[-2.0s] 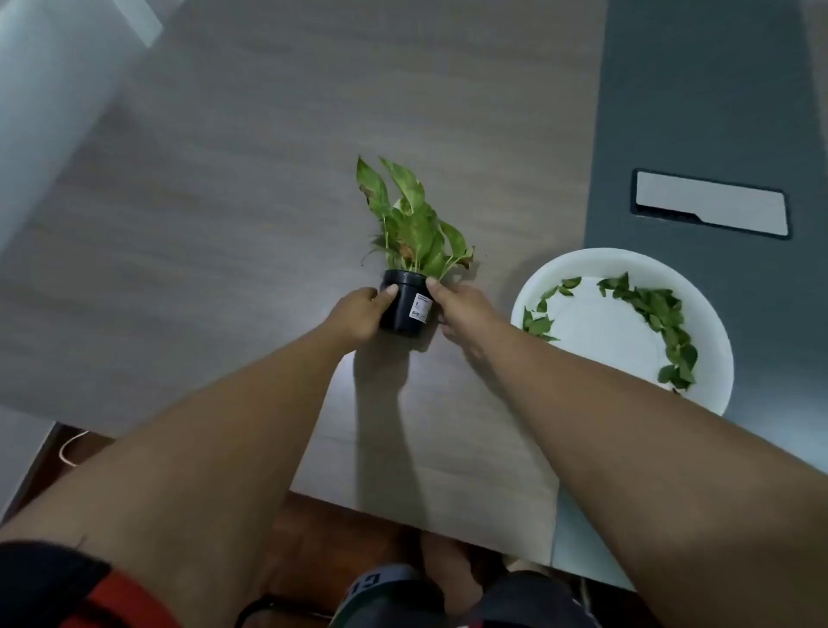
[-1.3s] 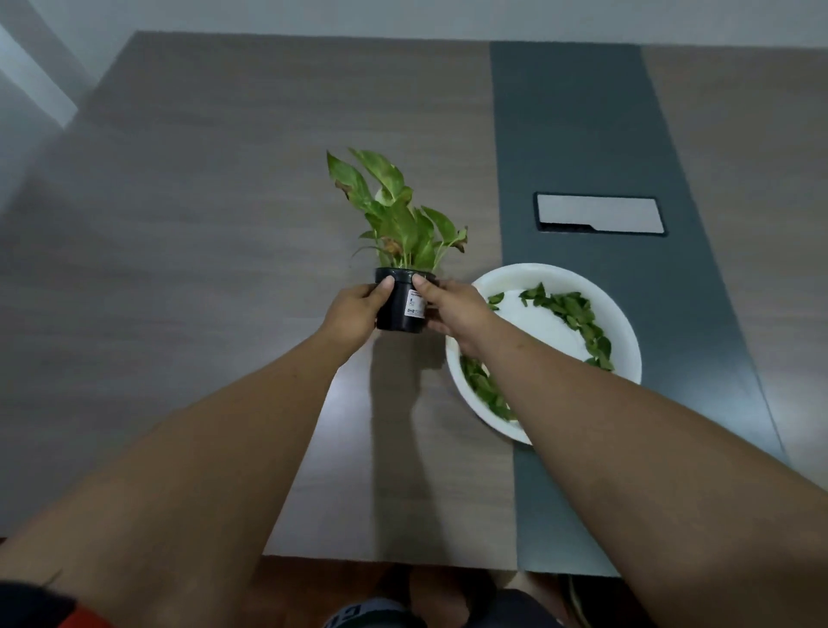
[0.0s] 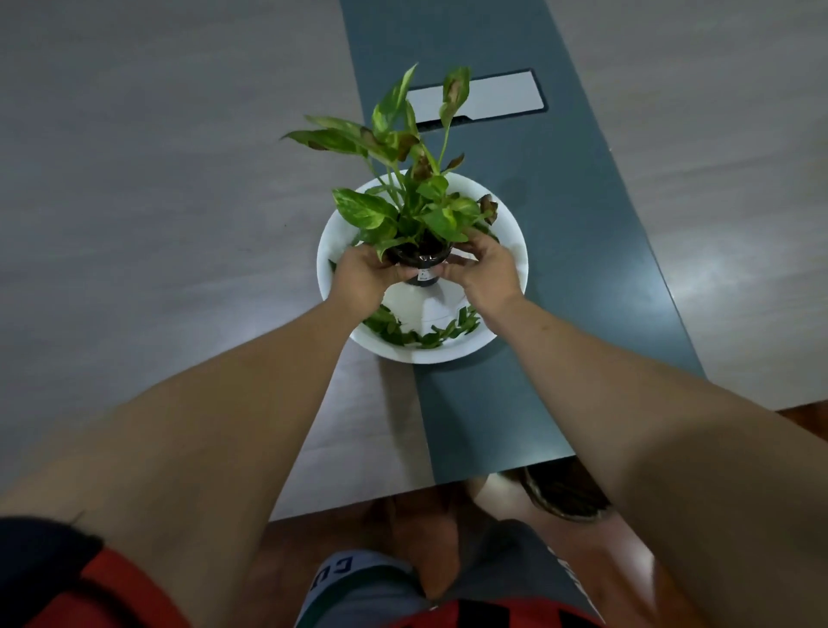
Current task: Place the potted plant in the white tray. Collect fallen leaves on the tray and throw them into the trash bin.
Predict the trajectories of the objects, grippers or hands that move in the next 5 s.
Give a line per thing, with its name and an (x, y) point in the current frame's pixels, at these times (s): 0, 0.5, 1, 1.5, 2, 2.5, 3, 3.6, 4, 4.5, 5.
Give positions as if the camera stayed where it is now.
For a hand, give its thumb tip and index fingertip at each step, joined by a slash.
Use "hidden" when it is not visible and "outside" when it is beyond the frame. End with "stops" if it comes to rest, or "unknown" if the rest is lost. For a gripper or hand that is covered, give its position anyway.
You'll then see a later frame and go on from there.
potted plant in black pot: (417, 223) (414, 243) stops
bunch of loose green leaves: (386, 325) (386, 325) (386, 325) (426, 340) (422, 329) (433, 329) (427, 332) (434, 334) (419, 329) (406, 322) (404, 322)
bunch of loose green leaves: (457, 325) (457, 325) (457, 325) (458, 328) (453, 327) (451, 327) (450, 319) (449, 327) (455, 318) (477, 304) (493, 306)
left hand: (414, 273)/(409, 252) (385, 286)/(383, 269) (395, 301)/(367, 264) (404, 337)/(391, 318) (427, 349)/(401, 329) (437, 345)/(417, 319) (424, 341)/(411, 314) (426, 342)/(423, 322) (405, 325)/(408, 318) stops
right hand: (434, 275)/(448, 238) (471, 288)/(466, 255) (469, 293)/(475, 252) (473, 320)/(465, 288) (463, 334)/(467, 289) (469, 324)/(465, 317) (457, 333)/(460, 291) (468, 329)/(453, 319) (465, 322)/(461, 308) (472, 316)/(475, 302) (481, 317)/(494, 301)

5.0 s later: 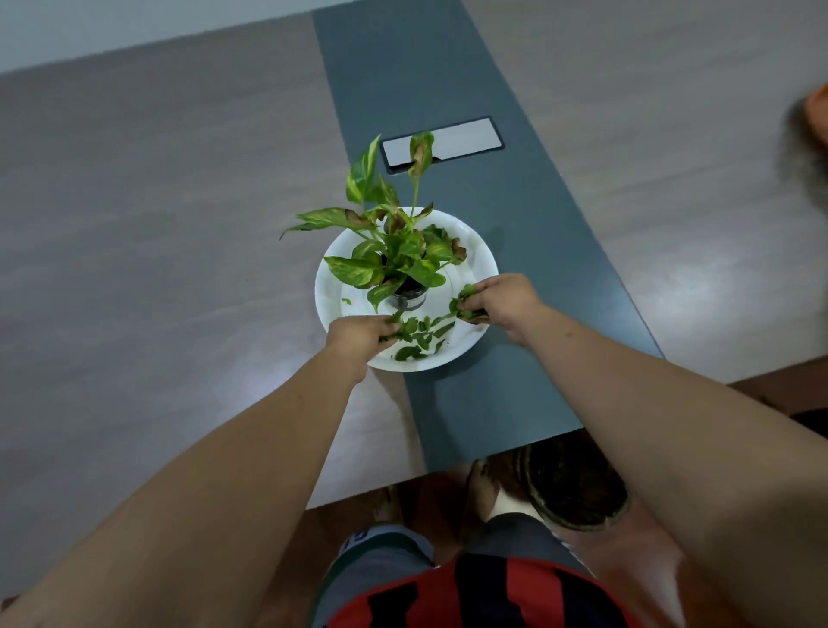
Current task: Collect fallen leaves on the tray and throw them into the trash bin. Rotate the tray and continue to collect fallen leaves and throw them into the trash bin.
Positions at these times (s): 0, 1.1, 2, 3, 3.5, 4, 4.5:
lined wicker trash bin: (576, 480) (576, 480) (576, 480) (595, 490) (619, 524) stops
bunch of loose green leaves: (392, 326) (687, 443) (547, 466) (580, 507) (580, 507) (580, 507) hidden
bunch of loose green leaves: (467, 306) (731, 510) (573, 480) (592, 520) (592, 520) (592, 520) hidden
left hand: (394, 329)/(390, 323) (732, 463)/(733, 453) (582, 464)/(578, 457) (565, 449)/(560, 448) (643, 476)/(624, 467) (785, 408)/(747, 413) (459, 313)/(444, 334)
right hand: (456, 314)/(465, 299) (762, 513)/(786, 519) (608, 490)/(602, 485) (642, 537)/(642, 531) (685, 555)/(692, 558) outside (591, 315)/(607, 284)

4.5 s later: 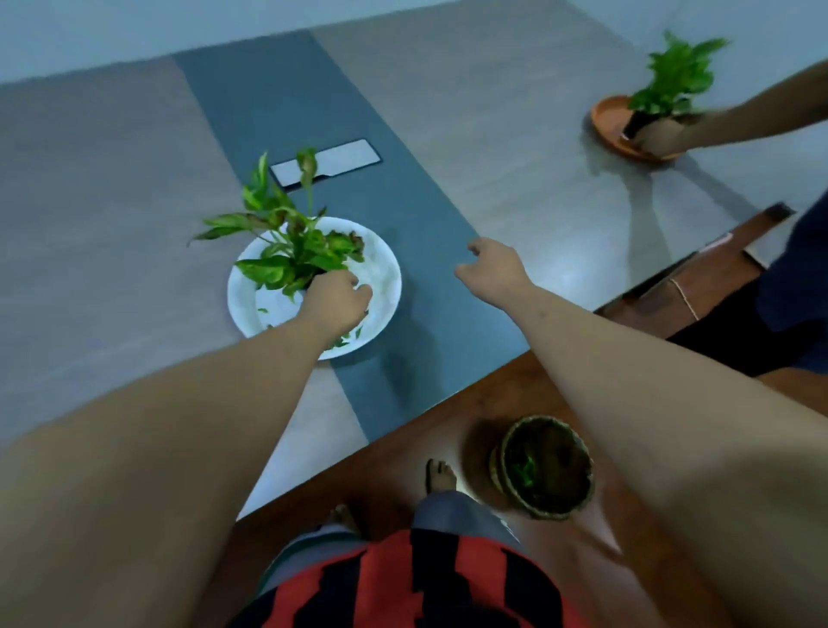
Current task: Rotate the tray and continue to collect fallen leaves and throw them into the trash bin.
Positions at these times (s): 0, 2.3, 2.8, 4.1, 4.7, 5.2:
bunch of loose green leaves: (347, 338) (347, 338) (322, 329) (451, 286) (630, 409) (554, 450)
bunch of loose green leaves: (343, 245) (359, 274) (361, 309) (492, 285) (658, 435) (575, 467)
left hand: (362, 289)/(354, 309) (286, 296)/(277, 288) (327, 340)/(308, 323) (450, 295)/(451, 288) (626, 413)/(630, 407) (552, 451)/(552, 447)
right hand: (463, 269)/(471, 247) (356, 271)/(332, 249) (370, 310)/(352, 290) (482, 296)/(497, 281) (639, 437)/(651, 439) (567, 470)/(574, 469)

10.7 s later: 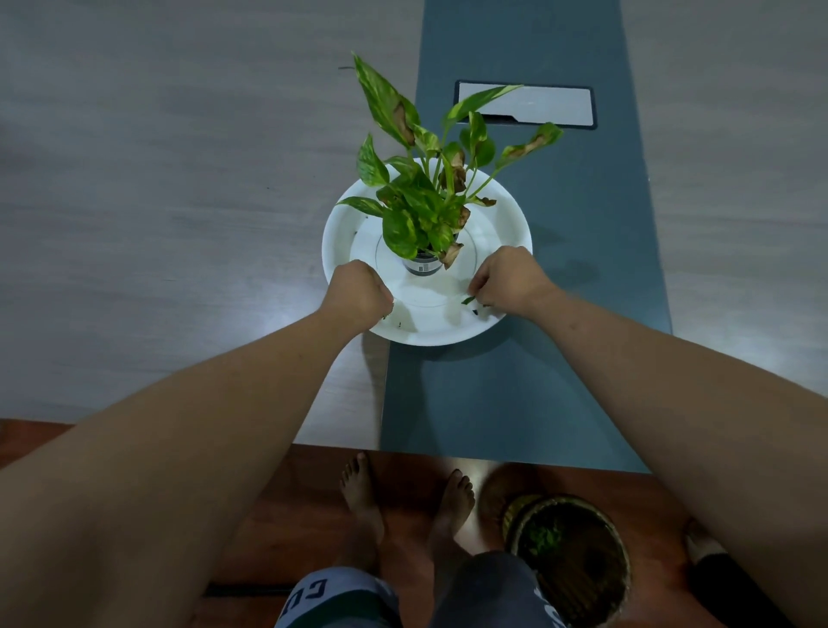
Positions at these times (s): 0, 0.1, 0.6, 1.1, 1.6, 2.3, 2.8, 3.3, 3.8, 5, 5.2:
small bunch of leaf scraps: hidden hidden hidden hidden hidden hidden (686, 548) (600, 576) hidden hidden hidden
small bunch of leaf scraps: (470, 300) (468, 300) (462, 300) (462, 299) (461, 294) (579, 341) outside outside hidden hidden hidden
left hand: (377, 301)/(377, 304) (378, 301)/(379, 310) (387, 304)/(378, 303) (378, 296)/(380, 295) (360, 289)/(358, 289) (501, 331)/(495, 323) (730, 616)/(735, 603) (634, 611)/(643, 616) (598, 561)/(603, 561) (624, 396)/(629, 409) (524, 354)/(527, 367)
right hand: (486, 289)/(472, 293) (483, 299)/(470, 301) (474, 296)/(467, 296) (475, 306)/(463, 305) (468, 303)/(461, 295) (576, 352)/(586, 343) outside outside (603, 616)/(606, 607) (732, 489)/(706, 482) (646, 404)/(628, 404)

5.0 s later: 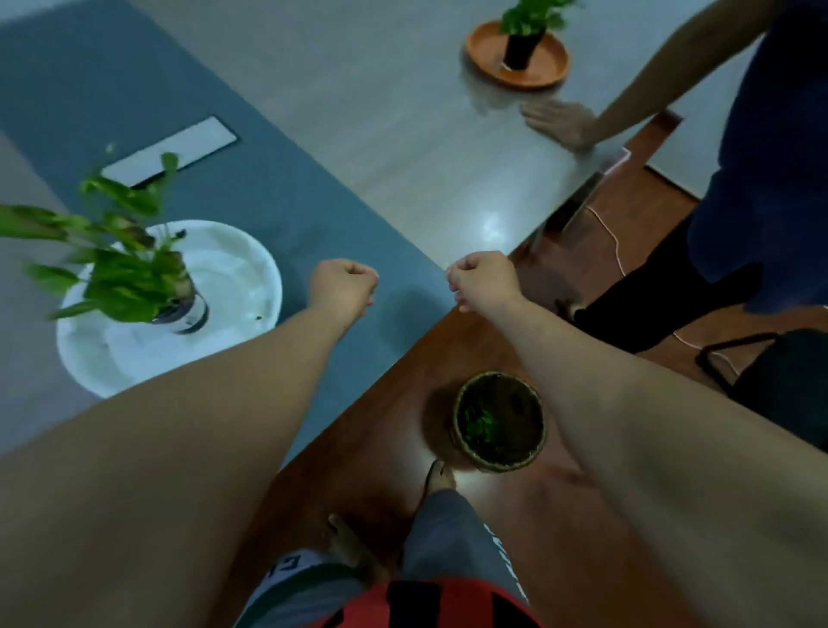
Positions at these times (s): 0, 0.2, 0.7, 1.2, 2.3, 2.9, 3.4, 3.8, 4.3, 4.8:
left hand: (370, 280)/(377, 283) (297, 310)/(307, 316) (197, 382)/(220, 394) (172, 390)/(191, 396) (100, 400)/(90, 400) (161, 390)/(159, 394) (152, 398)/(144, 402) (141, 393)/(130, 399) (226, 360)/(218, 342) (225, 362)/(234, 354)
right hand: (456, 276)/(447, 285) (387, 274)/(380, 283) (292, 265)/(297, 267) (267, 286)/(271, 284) (252, 332)/(263, 334) (263, 283)/(257, 283) (274, 290)/(272, 290) (272, 304)/(281, 295) (250, 322)/(250, 305) (255, 320)/(244, 324)

